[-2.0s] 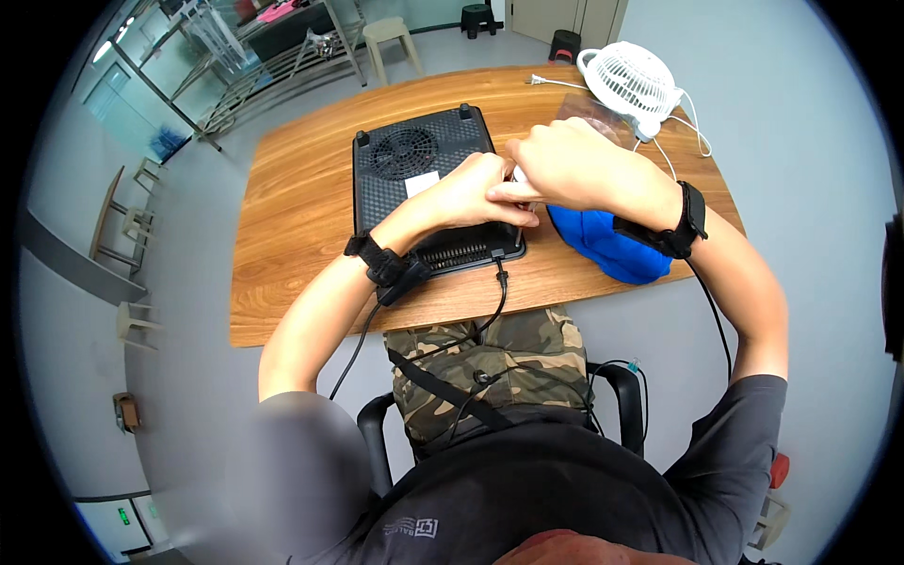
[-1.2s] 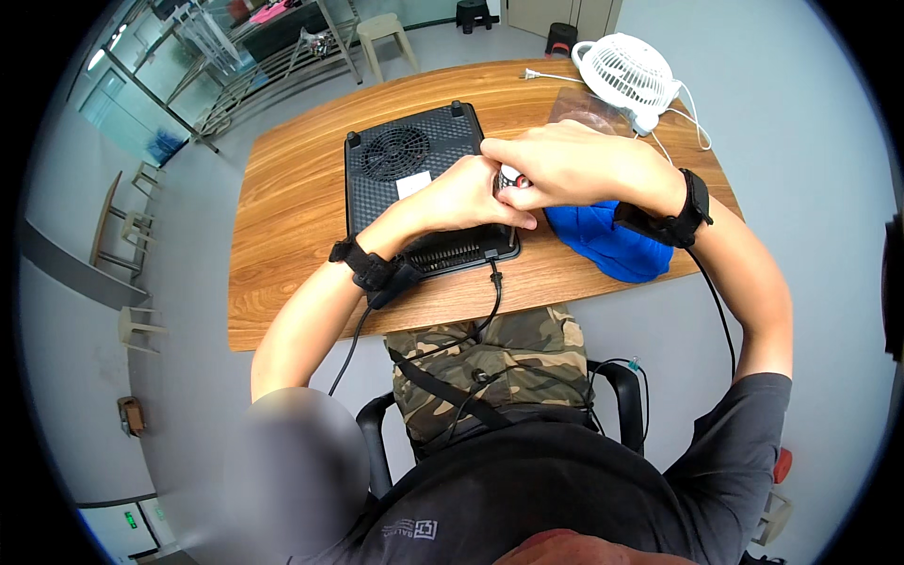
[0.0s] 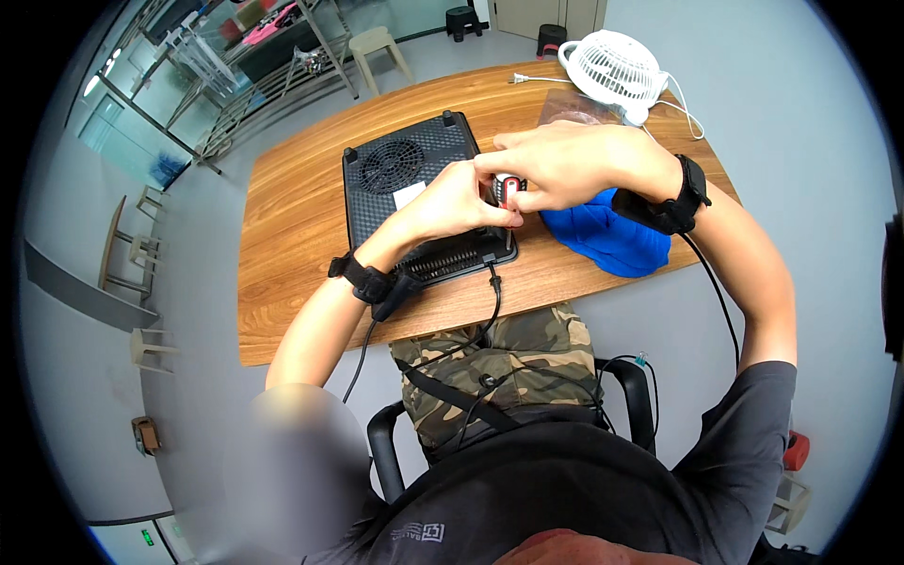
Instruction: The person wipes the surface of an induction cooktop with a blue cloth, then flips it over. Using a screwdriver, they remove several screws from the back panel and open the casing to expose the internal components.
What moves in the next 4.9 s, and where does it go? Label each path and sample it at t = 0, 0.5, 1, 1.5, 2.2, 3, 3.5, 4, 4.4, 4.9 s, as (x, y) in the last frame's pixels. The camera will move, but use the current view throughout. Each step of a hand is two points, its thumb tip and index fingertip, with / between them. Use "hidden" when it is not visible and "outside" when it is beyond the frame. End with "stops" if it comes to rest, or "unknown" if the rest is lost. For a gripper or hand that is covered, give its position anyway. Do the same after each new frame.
screwdriver with stars-and-stripes handle: (507, 191) (508, 195) (511, 194) (508, 204) (513, 195) (509, 183) (511, 180) (522, 171) (523, 164) (456, 163)
left hand: (521, 227)/(510, 199) (512, 228)/(500, 208) (523, 229)/(508, 207) (519, 239)/(512, 206) (520, 225)/(509, 192) (523, 222)/(500, 205) (525, 217)/(500, 197) (497, 236)/(495, 221) (501, 222)/(498, 216) (321, 241)/(321, 238)
right hand: (503, 204)/(491, 176) (512, 209)/(496, 181) (528, 201)/(498, 175) (516, 210)/(501, 198) (517, 210)/(502, 185) (504, 194)/(515, 169) (500, 187)/(514, 160) (513, 157)/(533, 135) (519, 146)/(539, 122) (441, 147)/(465, 119)

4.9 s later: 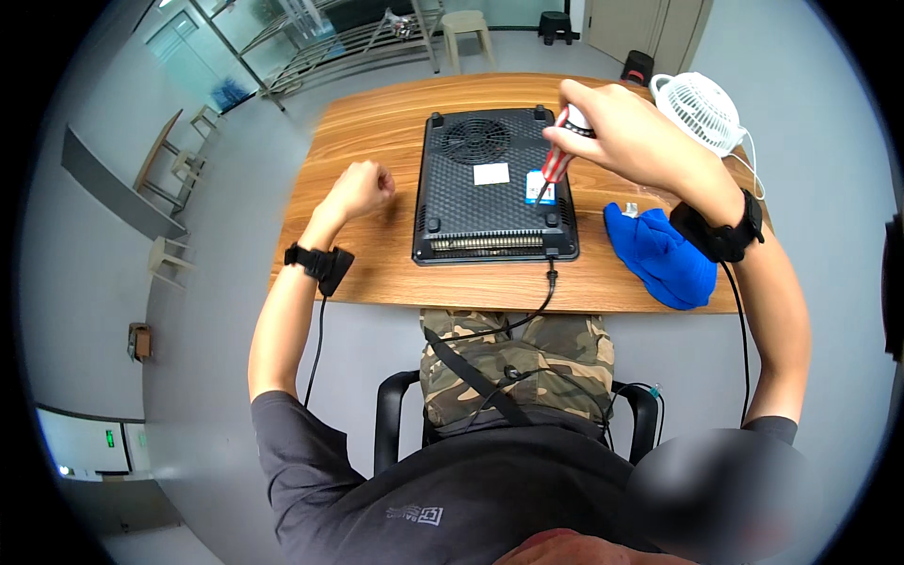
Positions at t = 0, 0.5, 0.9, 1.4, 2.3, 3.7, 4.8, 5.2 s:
screwdriver with stars-and-stripes handle: (559, 153) (398, 208) (399, 213) (405, 212) (394, 205) (402, 213) (424, 212) (413, 200)
left hand: (389, 193)/(389, 189) (369, 225)/(370, 225) (374, 226)/(374, 219) (401, 211)/(409, 201) (421, 226)/(403, 211) (414, 223)/(415, 223) (433, 227)/(434, 211) (433, 219)/(427, 202)
right hand: (551, 133)/(575, 116) (376, 195)/(403, 169) (385, 200)/(408, 174) (393, 206)/(413, 174) (386, 211)/(384, 188) (389, 203)/(394, 181) (395, 194)/(429, 183) (404, 196)/(417, 179)

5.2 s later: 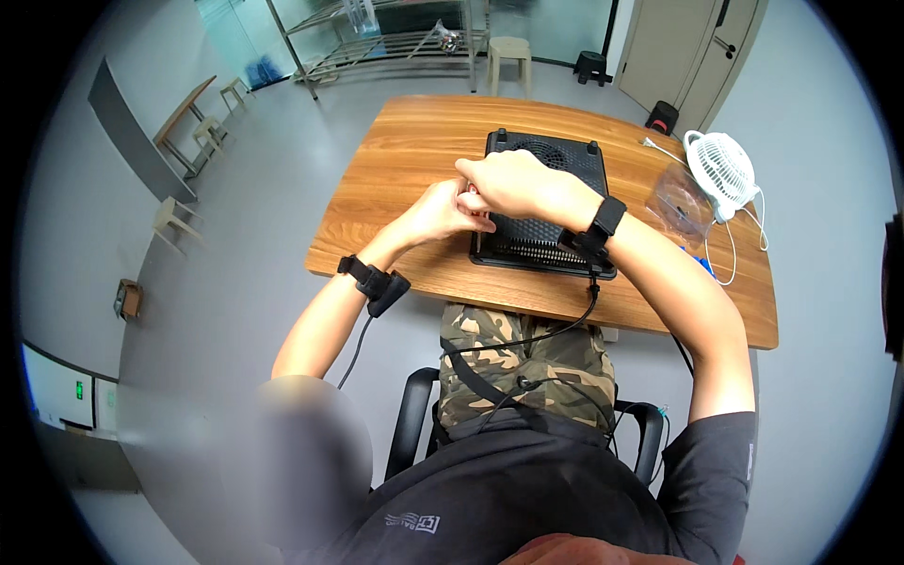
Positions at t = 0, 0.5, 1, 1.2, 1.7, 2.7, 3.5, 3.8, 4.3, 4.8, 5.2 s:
screwdriver with stars-and-stripes handle: (473, 202) (474, 212) (469, 206) (476, 214) (460, 200) (460, 205) (456, 195) (458, 204) (454, 198) (459, 195) (467, 197)
left hand: (487, 223)/(482, 206) (488, 229)/(481, 214) (474, 231)/(471, 220) (488, 232)/(483, 213) (482, 230)/(480, 213) (476, 232)/(475, 216) (477, 230)/(475, 214) (483, 233)/(478, 214) (473, 226)/(471, 213) (483, 226)/(475, 209) (475, 231)/(462, 221)
right hand: (469, 195)/(481, 183) (464, 194)/(483, 186) (469, 208)/(472, 189) (467, 200)/(481, 185) (464, 202)/(468, 185) (466, 204)/(460, 189) (464, 199)/(475, 184) (463, 204)/(466, 188) (462, 198)/(465, 180) stops

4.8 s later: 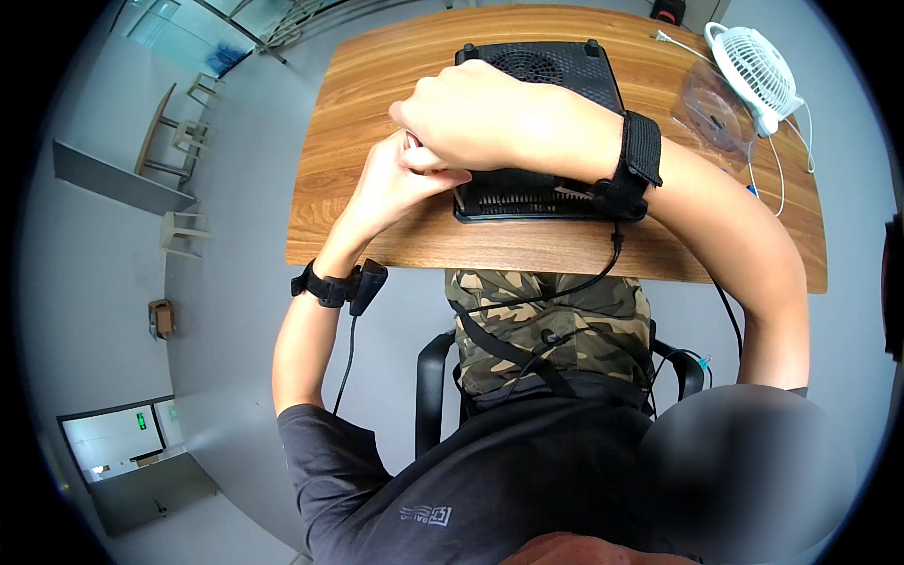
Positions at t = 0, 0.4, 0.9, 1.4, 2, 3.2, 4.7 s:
screwdriver with stars-and-stripes handle: (420, 150) (430, 149) (420, 152) (422, 155) (435, 155) (454, 145) (458, 134)
left hand: (460, 179)/(447, 158) (454, 186)/(437, 175) (450, 182)/(432, 164) (444, 183)/(432, 165) (447, 214)/(446, 197) (459, 211)/(447, 207) (438, 197)/(429, 198)
right hand: (419, 152)/(423, 123) (435, 155)/(427, 129) (418, 161)/(409, 133) (409, 168)/(405, 131) (430, 155)/(435, 123) (450, 133)/(457, 109) (447, 118)/(462, 91)

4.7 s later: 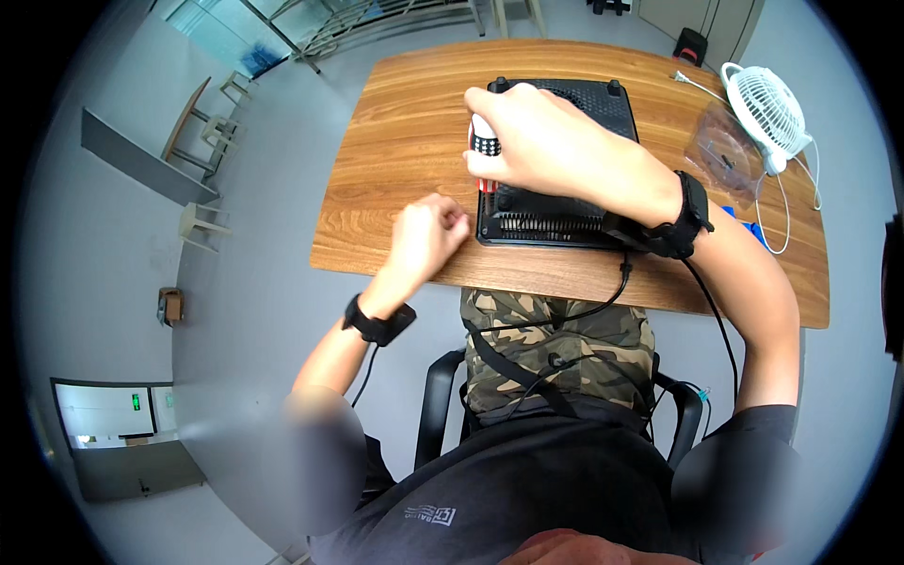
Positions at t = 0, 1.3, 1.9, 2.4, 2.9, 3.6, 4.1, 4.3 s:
screwdriver with stars-and-stripes handle: (486, 162) (691, 74) (661, 43) (642, 35) (631, 42) (622, 48) (616, 46) (617, 40)
left hand: (461, 220)/(452, 219) (436, 185)/(434, 182) (439, 201)/(434, 198) (431, 206)/(425, 201) (432, 150)/(426, 146) (598, 59)/(594, 51) (627, 57)/(614, 53) (630, 59)/(614, 51)
right hand: (477, 148)/(492, 123) (687, 45)/(711, 40) (653, 14)/(680, 15) (633, 20)/(650, 18) (621, 29)/(635, 27) (610, 38)/(625, 31) stops

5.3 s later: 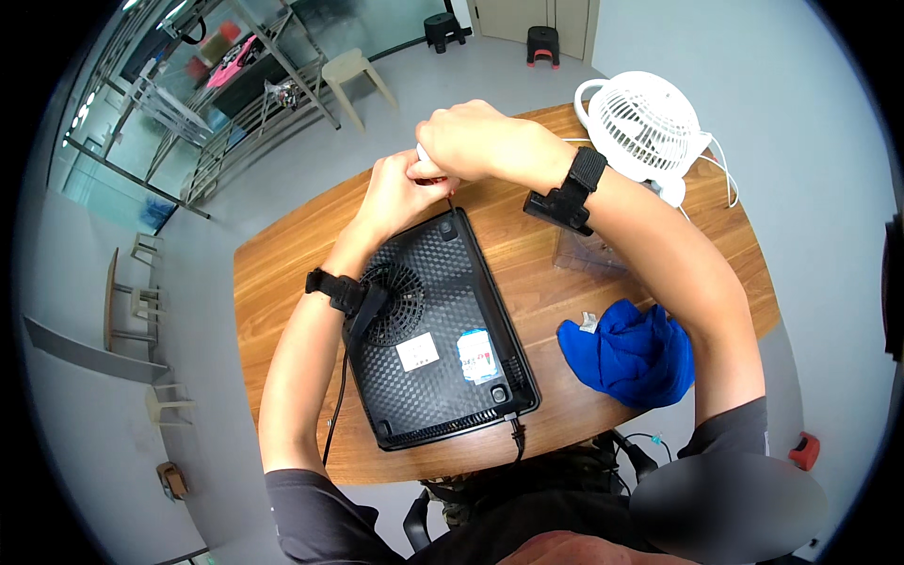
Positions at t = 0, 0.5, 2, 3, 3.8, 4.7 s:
right hand: (410, 175)/(451, 156) (427, 170)/(451, 167) (401, 168)/(425, 157) (407, 156)/(424, 146) (406, 156)/(417, 141) (401, 149)/(430, 139)

